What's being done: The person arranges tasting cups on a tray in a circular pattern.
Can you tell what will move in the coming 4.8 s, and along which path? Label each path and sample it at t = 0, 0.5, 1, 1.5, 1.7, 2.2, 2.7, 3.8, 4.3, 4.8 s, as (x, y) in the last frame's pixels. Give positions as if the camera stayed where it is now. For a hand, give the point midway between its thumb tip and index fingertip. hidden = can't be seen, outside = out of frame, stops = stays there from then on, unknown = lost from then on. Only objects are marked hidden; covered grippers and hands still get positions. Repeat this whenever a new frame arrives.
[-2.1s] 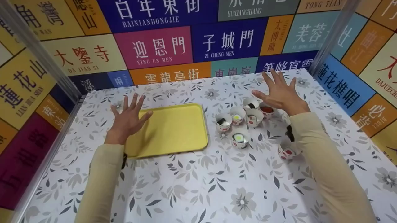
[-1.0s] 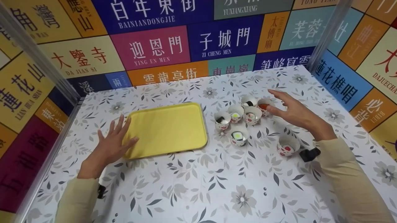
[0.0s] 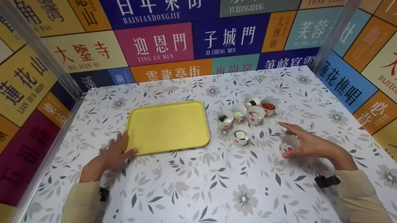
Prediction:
empty white cup with red pattern: (288, 147) (288, 147) (289, 145) (281, 137) (278, 134) (261, 128) (240, 118) (199, 119) (184, 119) (175, 116)
right hand: (284, 135) (285, 139) (286, 142) (277, 133) (273, 129) (259, 120) (239, 115) (200, 115) (185, 115) (178, 112)

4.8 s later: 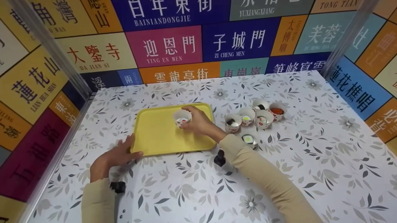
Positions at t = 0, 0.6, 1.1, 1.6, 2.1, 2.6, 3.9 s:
empty white cup with red pattern: (182, 118) (181, 112) (177, 108) stops
right hand: (185, 114) (184, 109) (182, 105) (182, 104) (182, 105) (184, 99) (228, 83)

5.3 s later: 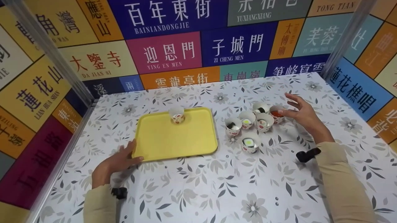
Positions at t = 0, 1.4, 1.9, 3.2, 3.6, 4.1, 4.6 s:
patterned cup with red-orange filling: (277, 115) (278, 113) (278, 113) (268, 104) (255, 103) (233, 102) (216, 104)
right hand: (286, 99) (280, 108) (281, 105) (269, 97) (256, 96) (234, 96) (217, 98)

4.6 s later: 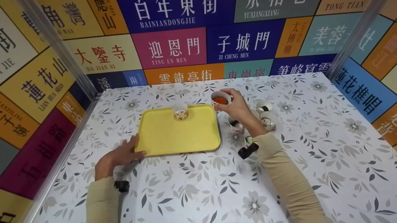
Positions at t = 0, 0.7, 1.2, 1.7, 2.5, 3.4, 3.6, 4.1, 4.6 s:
patterned cup with red-orange filling: (220, 101) (202, 109) (193, 116) (191, 117) stops
right hand: (221, 95) (203, 105) (195, 111) (192, 113) (191, 112) (202, 109) (211, 107) (235, 105) (258, 104)

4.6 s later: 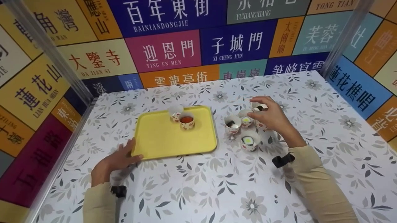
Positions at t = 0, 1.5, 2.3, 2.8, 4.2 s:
patterned cup with pink-and-white sushi: (261, 125) (263, 121) (264, 120) (263, 121) (261, 116)
right hand: (252, 104) (270, 113) (268, 116) (267, 117) (264, 112)

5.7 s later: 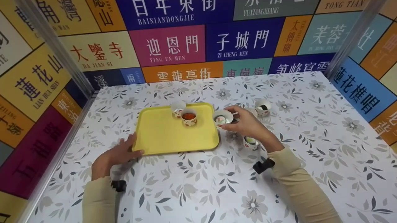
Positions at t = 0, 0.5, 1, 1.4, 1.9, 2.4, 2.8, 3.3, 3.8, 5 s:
patterned cup with pink-and-white sushi: (223, 119) (210, 119) (199, 127) (194, 129) stops
right hand: (226, 116) (214, 115) (203, 123) (198, 127) (196, 126) (195, 125) (199, 124) (206, 120) (229, 118) (252, 131)

